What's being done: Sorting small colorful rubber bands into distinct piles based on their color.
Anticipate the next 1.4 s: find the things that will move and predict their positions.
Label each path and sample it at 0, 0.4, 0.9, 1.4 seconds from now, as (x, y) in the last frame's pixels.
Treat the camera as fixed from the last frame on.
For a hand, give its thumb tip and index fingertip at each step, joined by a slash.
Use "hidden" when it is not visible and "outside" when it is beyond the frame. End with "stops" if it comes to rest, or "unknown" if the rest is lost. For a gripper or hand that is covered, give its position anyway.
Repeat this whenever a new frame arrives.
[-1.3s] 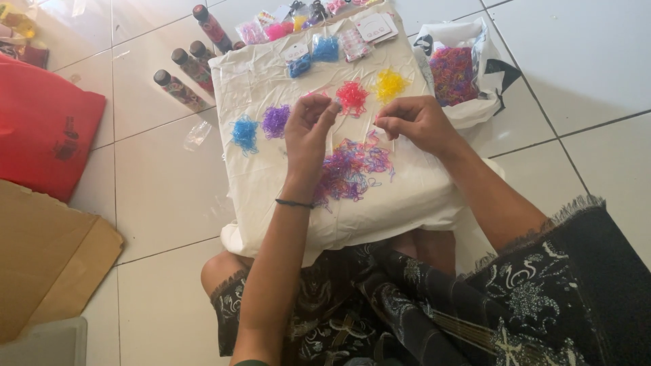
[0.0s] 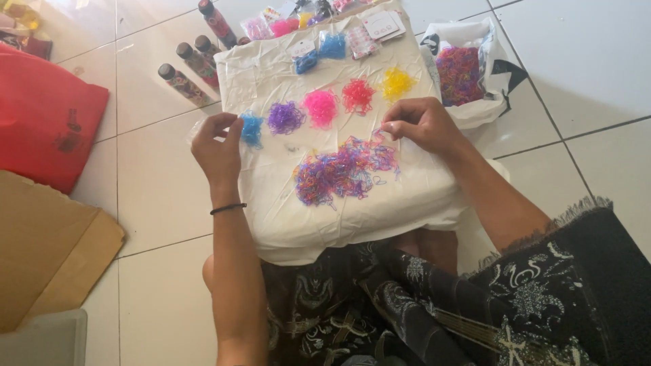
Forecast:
small red rubber band: (381, 128) (383, 127) (364, 113) (352, 86)
right hand: (387, 126)/(384, 128) (389, 124)/(386, 126) (370, 116)/(369, 114) (357, 90)/(351, 85)

